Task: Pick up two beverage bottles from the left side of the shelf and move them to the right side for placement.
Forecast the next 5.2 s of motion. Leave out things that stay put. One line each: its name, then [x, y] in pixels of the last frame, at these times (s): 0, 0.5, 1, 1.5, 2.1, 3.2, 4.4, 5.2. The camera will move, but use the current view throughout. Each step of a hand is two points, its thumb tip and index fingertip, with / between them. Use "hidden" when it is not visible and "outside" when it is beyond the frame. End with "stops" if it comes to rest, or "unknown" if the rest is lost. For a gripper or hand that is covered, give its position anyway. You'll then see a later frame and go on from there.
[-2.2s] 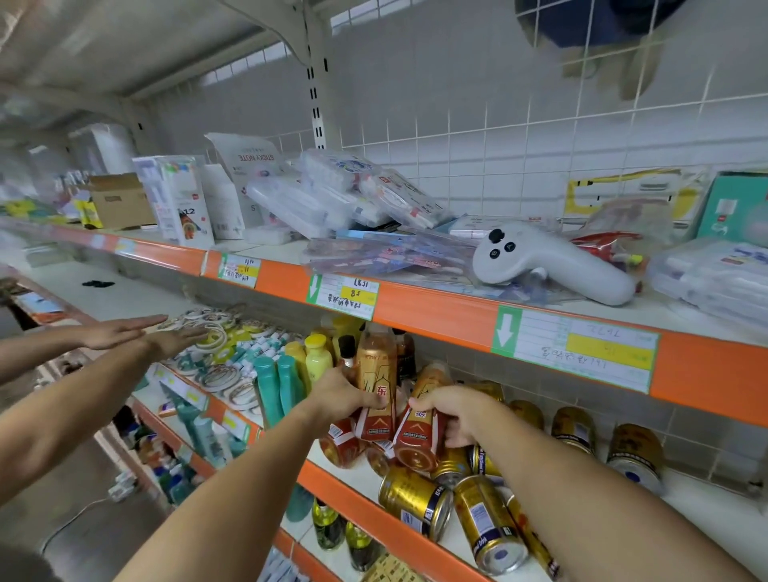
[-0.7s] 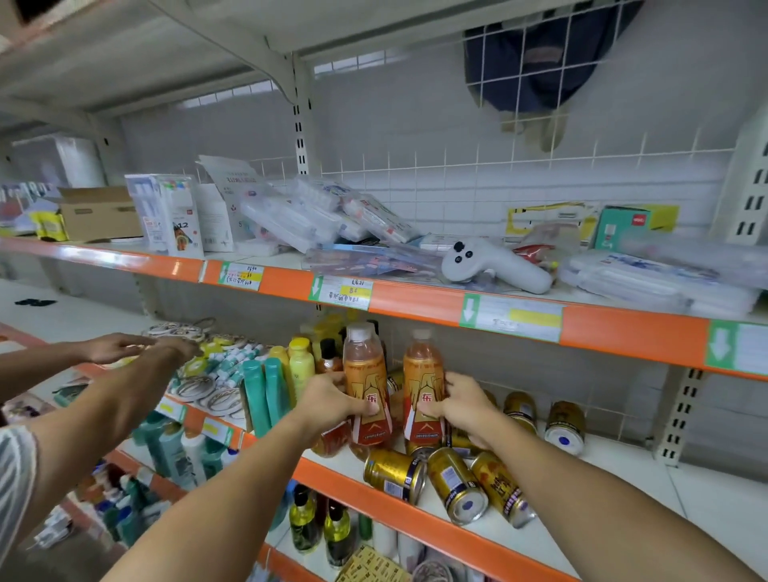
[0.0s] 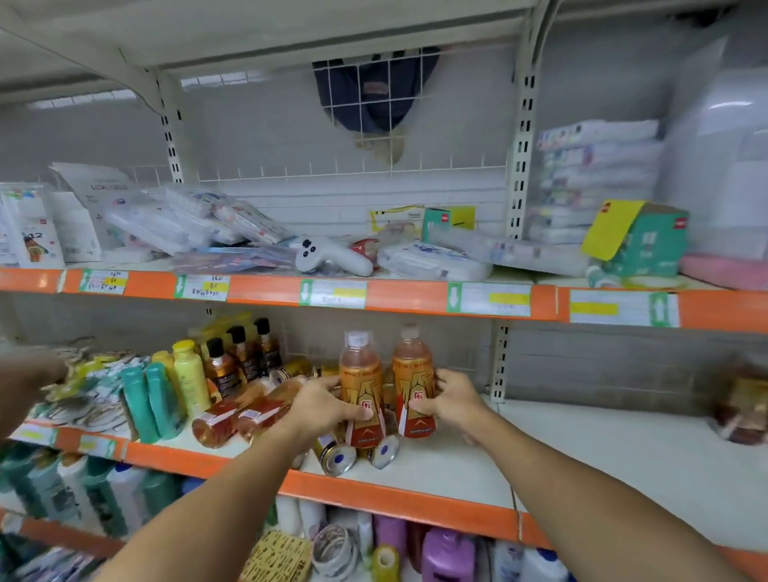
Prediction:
amber tea bottle with white cap: [361, 390] [497, 412] [620, 428] [709, 429] [748, 420] [758, 421] stops
amber tea bottle with white cap: [414, 384] [570, 419] [742, 465] outside outside outside stops
left hand: [371, 420]/[365, 397] [511, 446]/[500, 414] [642, 469]/[625, 432] [727, 468]/[712, 433] [760, 447]/[748, 420] outside/[757, 424] outside/[763, 417] outside/[766, 419]
right hand: [407, 408]/[414, 377] [554, 445]/[558, 408] [709, 496]/[725, 461] outside outside outside outside outside

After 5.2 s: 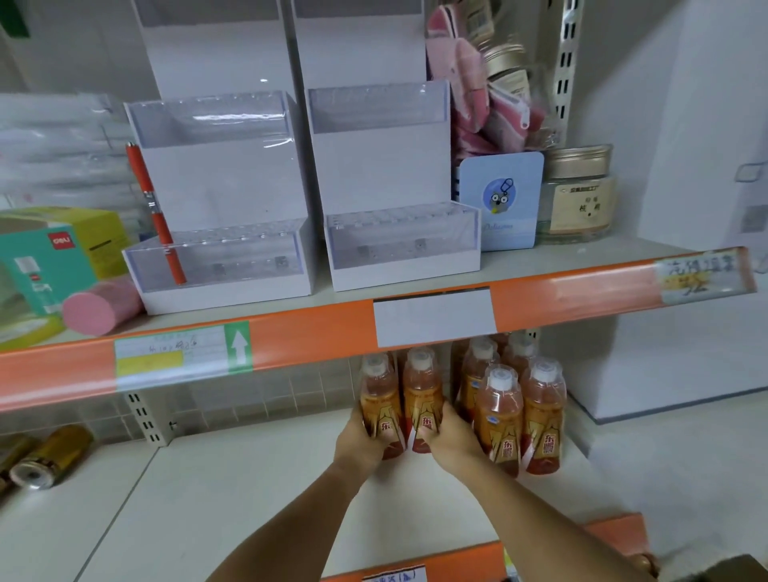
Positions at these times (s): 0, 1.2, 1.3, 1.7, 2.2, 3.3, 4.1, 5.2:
amber tea bottle with white cap: [422, 400] [397, 422] [397, 422] hidden hidden hidden hidden hidden
left hand: [391, 431]/[379, 407] [62, 542]/[43, 492] outside outside outside outside outside outside
right hand: [421, 425]/[437, 400] [265, 475]/[307, 411] [223, 490]/[271, 421] [28, 565]/[102, 472] outside outside outside outside

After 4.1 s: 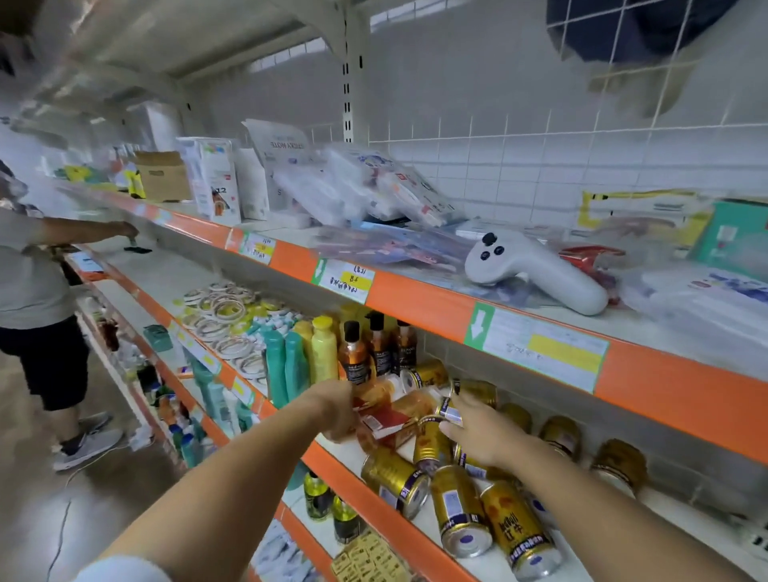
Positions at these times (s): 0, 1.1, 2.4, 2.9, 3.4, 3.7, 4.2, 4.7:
amber tea bottle with white cap: [372, 396] [358, 411] [354, 407] [355, 398] [341, 390] [334, 389] [329, 390] [321, 391]
amber tea bottle with white cap: [400, 418] [389, 420] [394, 422] [393, 420] [387, 418] [387, 413] [387, 408] [383, 399]
left hand: [345, 429]/[345, 423] [359, 416]/[364, 391] [363, 418]/[358, 392] [360, 413]/[353, 395] [343, 408]/[336, 388] [334, 409]/[329, 388] [327, 413]/[326, 388] [320, 414]/[319, 390]
right hand: [441, 420]/[453, 386] [379, 417]/[384, 430] [390, 411]/[412, 410] [397, 405]/[407, 407] [384, 396]/[408, 399] [372, 388]/[391, 409] [368, 386]/[378, 413] [356, 382]/[393, 401]

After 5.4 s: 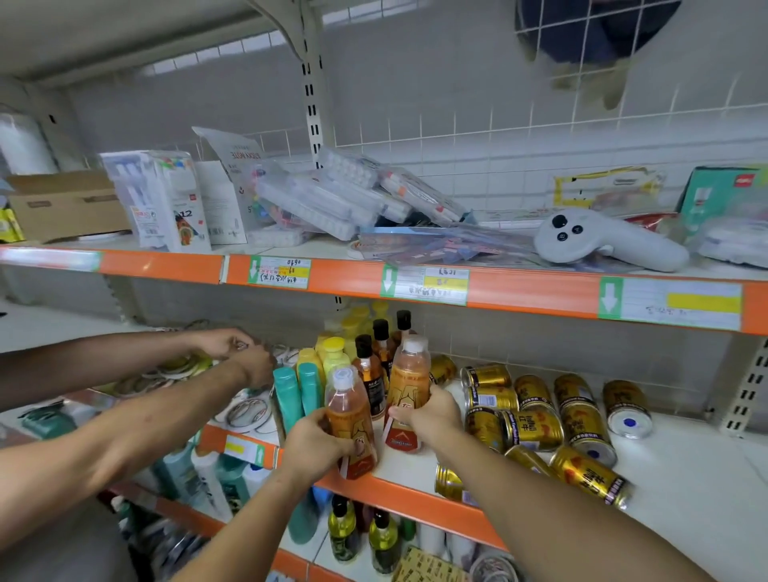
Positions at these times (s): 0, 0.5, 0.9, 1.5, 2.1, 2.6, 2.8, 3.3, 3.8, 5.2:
amber tea bottle with white cap: [349, 422] [406, 388] [538, 414] outside outside outside outside outside outside outside
amber tea bottle with white cap: [408, 394] [477, 386] [625, 420] outside outside outside outside outside outside outside
left hand: [360, 451]/[345, 423] [416, 421]/[405, 391] [553, 453]/[538, 416] outside outside outside outside outside outside outside
right hand: [387, 411]/[407, 394] [458, 409]/[479, 388] [606, 450]/[624, 419] outside outside outside outside outside outside outside

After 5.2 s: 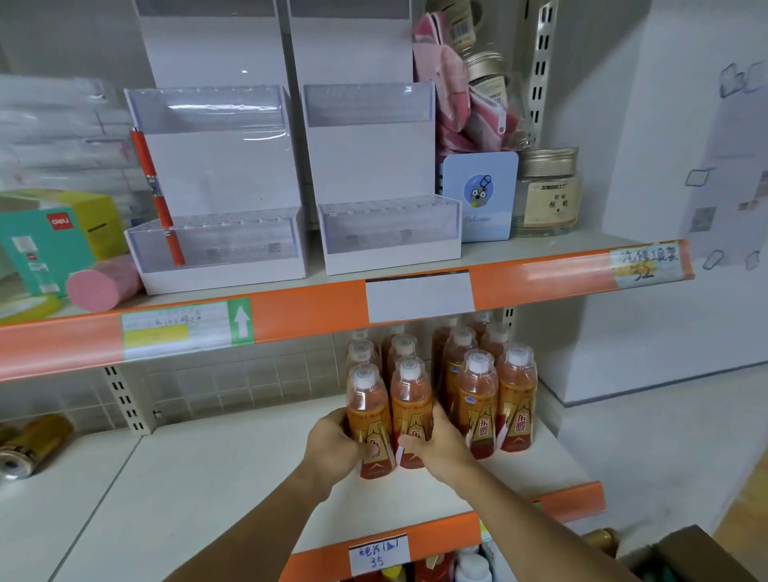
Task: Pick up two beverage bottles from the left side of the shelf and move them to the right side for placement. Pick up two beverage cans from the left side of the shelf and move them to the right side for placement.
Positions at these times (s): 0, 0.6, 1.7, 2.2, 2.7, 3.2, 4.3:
amber tea bottle with white cap: [412, 413] [413, 414] [402, 425] [402, 425] hidden hidden hidden
left hand: [375, 451]/[369, 418] [384, 451]/[369, 415] [99, 532]/[72, 486] outside outside outside outside
right hand: [398, 435]/[418, 402] [403, 435]/[416, 411] [246, 498]/[294, 426] outside/[83, 480] outside outside outside

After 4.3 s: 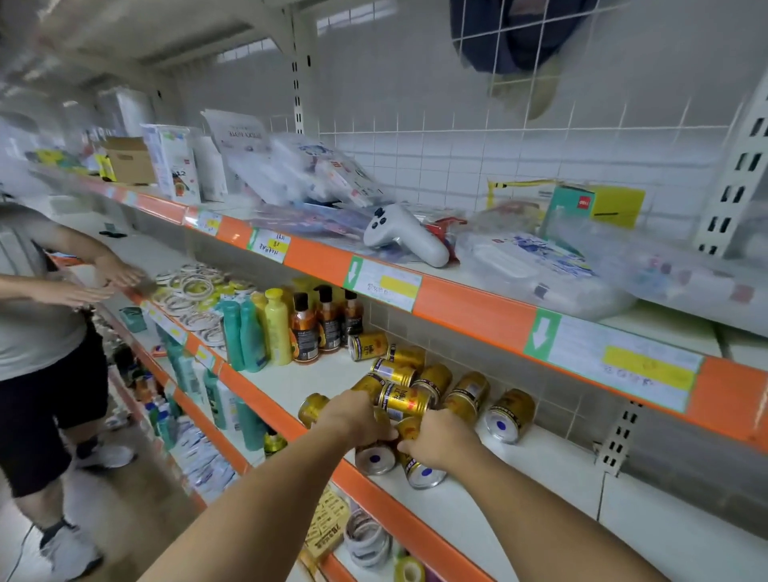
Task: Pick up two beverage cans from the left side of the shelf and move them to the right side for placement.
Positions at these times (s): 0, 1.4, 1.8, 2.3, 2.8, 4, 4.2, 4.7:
gold beverage can: [376, 449] [373, 439] [379, 425] [392, 418] [480, 438] outside outside outside
gold beverage can: [419, 456] [423, 453] [423, 457] [444, 449] [550, 475] outside outside outside
left hand: [398, 434]/[370, 425] [388, 457]/[366, 440] [394, 449]/[375, 412] [397, 452]/[390, 400] [480, 476]/[478, 422] outside outside outside
right hand: [398, 447]/[425, 444] [403, 461]/[421, 442] [405, 460]/[430, 444] [429, 461]/[449, 436] [529, 499]/[544, 461] outside outside outside

